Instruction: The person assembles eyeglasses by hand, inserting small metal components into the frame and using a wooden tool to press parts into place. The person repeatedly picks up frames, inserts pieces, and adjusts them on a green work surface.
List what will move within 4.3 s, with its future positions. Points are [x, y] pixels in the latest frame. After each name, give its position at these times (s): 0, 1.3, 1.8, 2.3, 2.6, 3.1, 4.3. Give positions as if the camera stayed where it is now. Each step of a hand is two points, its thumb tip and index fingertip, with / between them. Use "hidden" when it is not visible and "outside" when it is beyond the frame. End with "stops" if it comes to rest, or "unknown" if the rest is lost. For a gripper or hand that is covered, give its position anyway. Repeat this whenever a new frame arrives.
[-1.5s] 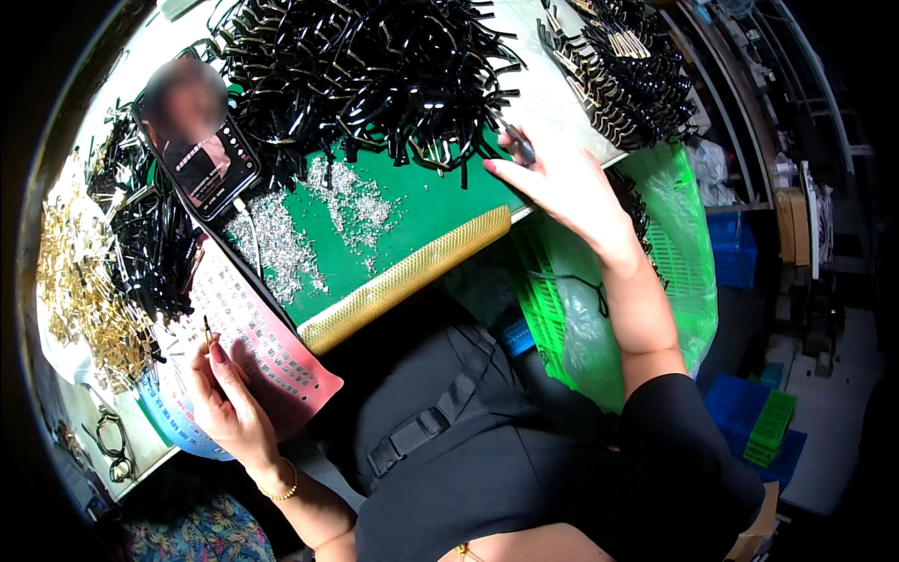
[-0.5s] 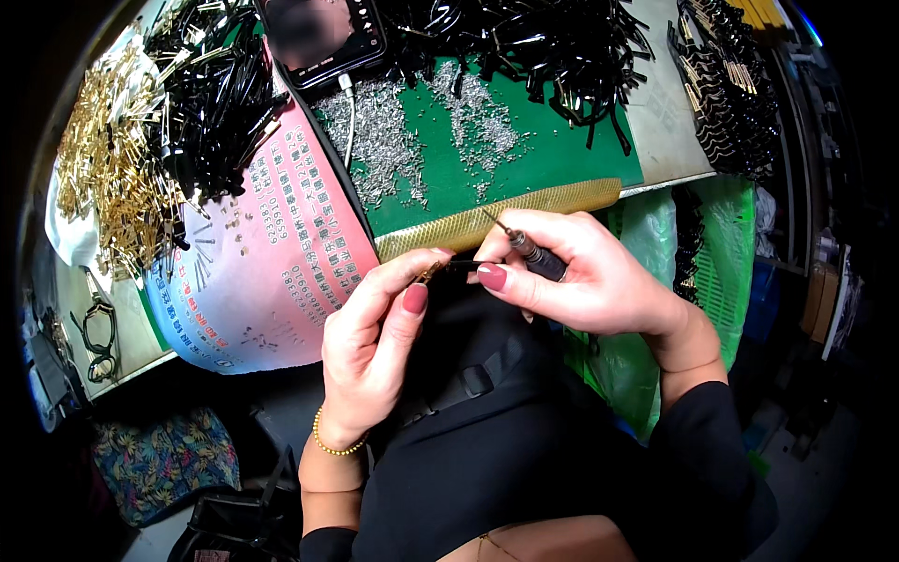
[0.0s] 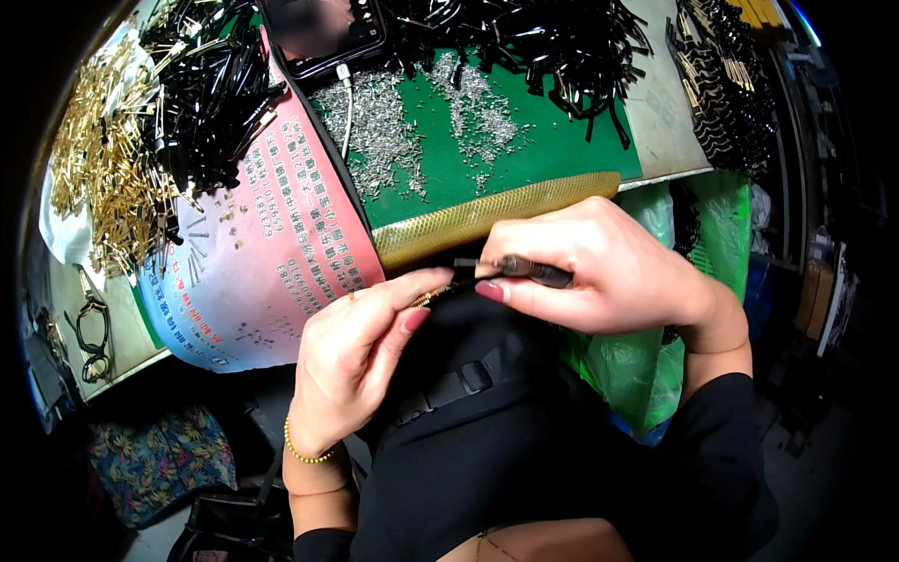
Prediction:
black electric screwdriver: [542, 273] [526, 199] [536, 272] [342, 157] [403, 158] [552, 177] [545, 237]
black temple arm with gold hinge: [461, 282] [415, 130] [423, 144] [198, 227] [125, 343] [138, 267] [468, 370]
black temple arm with gold hinge: hidden hidden hidden hidden hidden [480, 205] [520, 239]
left hand: [418, 314]/[429, 294] [410, 221]/[421, 201] [408, 230]/[402, 199] [240, 268]/[241, 235] [153, 330]/[149, 314] [143, 272]/[137, 264] [451, 300]/[466, 278]
right hand: [501, 296]/[510, 277] [539, 207]/[498, 171] [482, 238]/[442, 199] [374, 182]/[365, 142] [276, 147]/[264, 130] [487, 258]/[447, 171] [480, 275]/[485, 265]

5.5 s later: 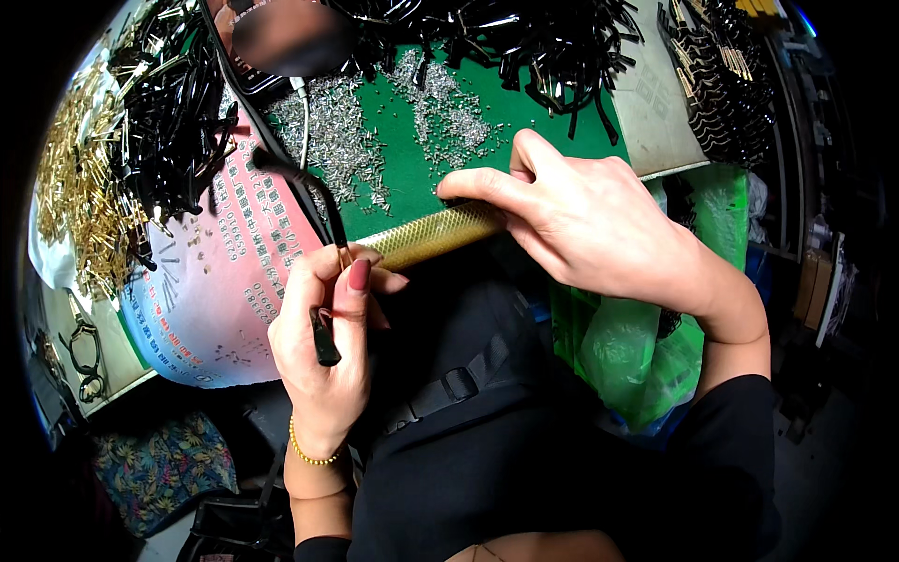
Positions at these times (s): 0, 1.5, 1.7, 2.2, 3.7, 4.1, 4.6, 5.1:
black electric screwdriver: [494, 212] [518, 115] [547, 0] [534, 151] [467, 200] [461, 199] [443, 235] [407, 232]
black temple arm with gold hinge: [323, 337] hidden hidden hidden hidden [118, 350] [192, 293] [272, 245]
black temple arm with gold hinge: [320, 190] hidden hidden [109, 366] [388, 214] [63, 289] [197, 179] [205, 197]
black eyeglass frame front: hidden hidden hidden [470, 246] [259, 213] [291, 247] [321, 335] [324, 342]
left hand: [350, 268]/[363, 255] [269, 272]/[267, 240] [246, 275]/[234, 242] [214, 330]/[177, 275] [340, 246]/[357, 219] [147, 271]/[153, 236] [259, 226]/[260, 211] [269, 250]/[270, 232]
right hand: [515, 218]/[466, 187] [515, 125]/[526, 79] [533, 19]/outside [492, 156]/[466, 99] [509, 214]/[449, 175] [493, 208]/[428, 167] [465, 265]/[360, 240] [429, 257]/[334, 247]

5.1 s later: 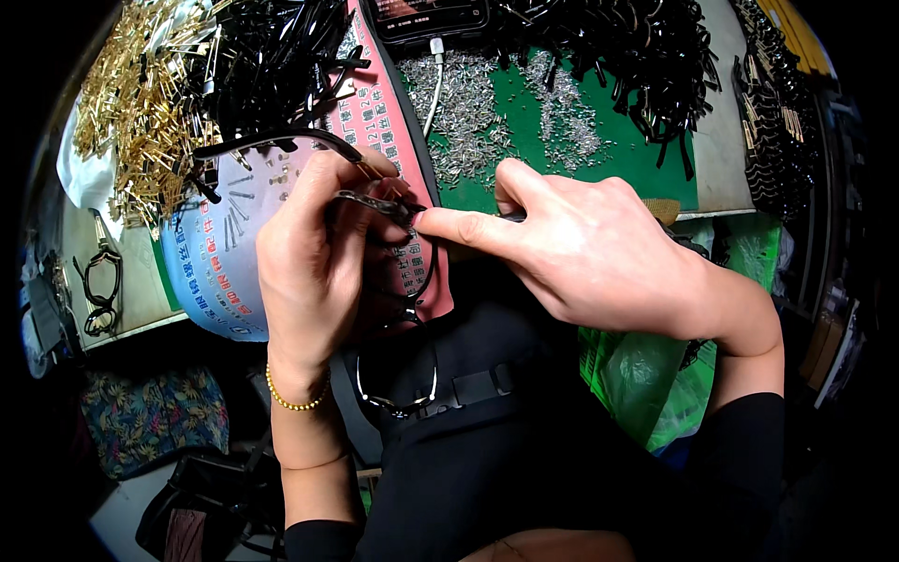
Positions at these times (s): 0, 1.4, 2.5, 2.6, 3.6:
black electric screwdriver: [514, 218] [500, 218] [501, 197] stops
black temple arm with gold hinge: [368, 201] [356, 202] hidden hidden [344, 172]
black temple arm with gold hinge: [302, 133] [323, 127] [336, 156] [326, 113] [320, 108]
left hand: [360, 205]/[371, 186] [367, 194]/[385, 167] [367, 206]/[377, 184] [369, 197]/[378, 182] [363, 183]/[366, 161]
right hand: [526, 246]/[439, 217] [503, 233]/[429, 209] [471, 209]/[462, 183] [470, 207]/[465, 182] [491, 211]/[459, 177]

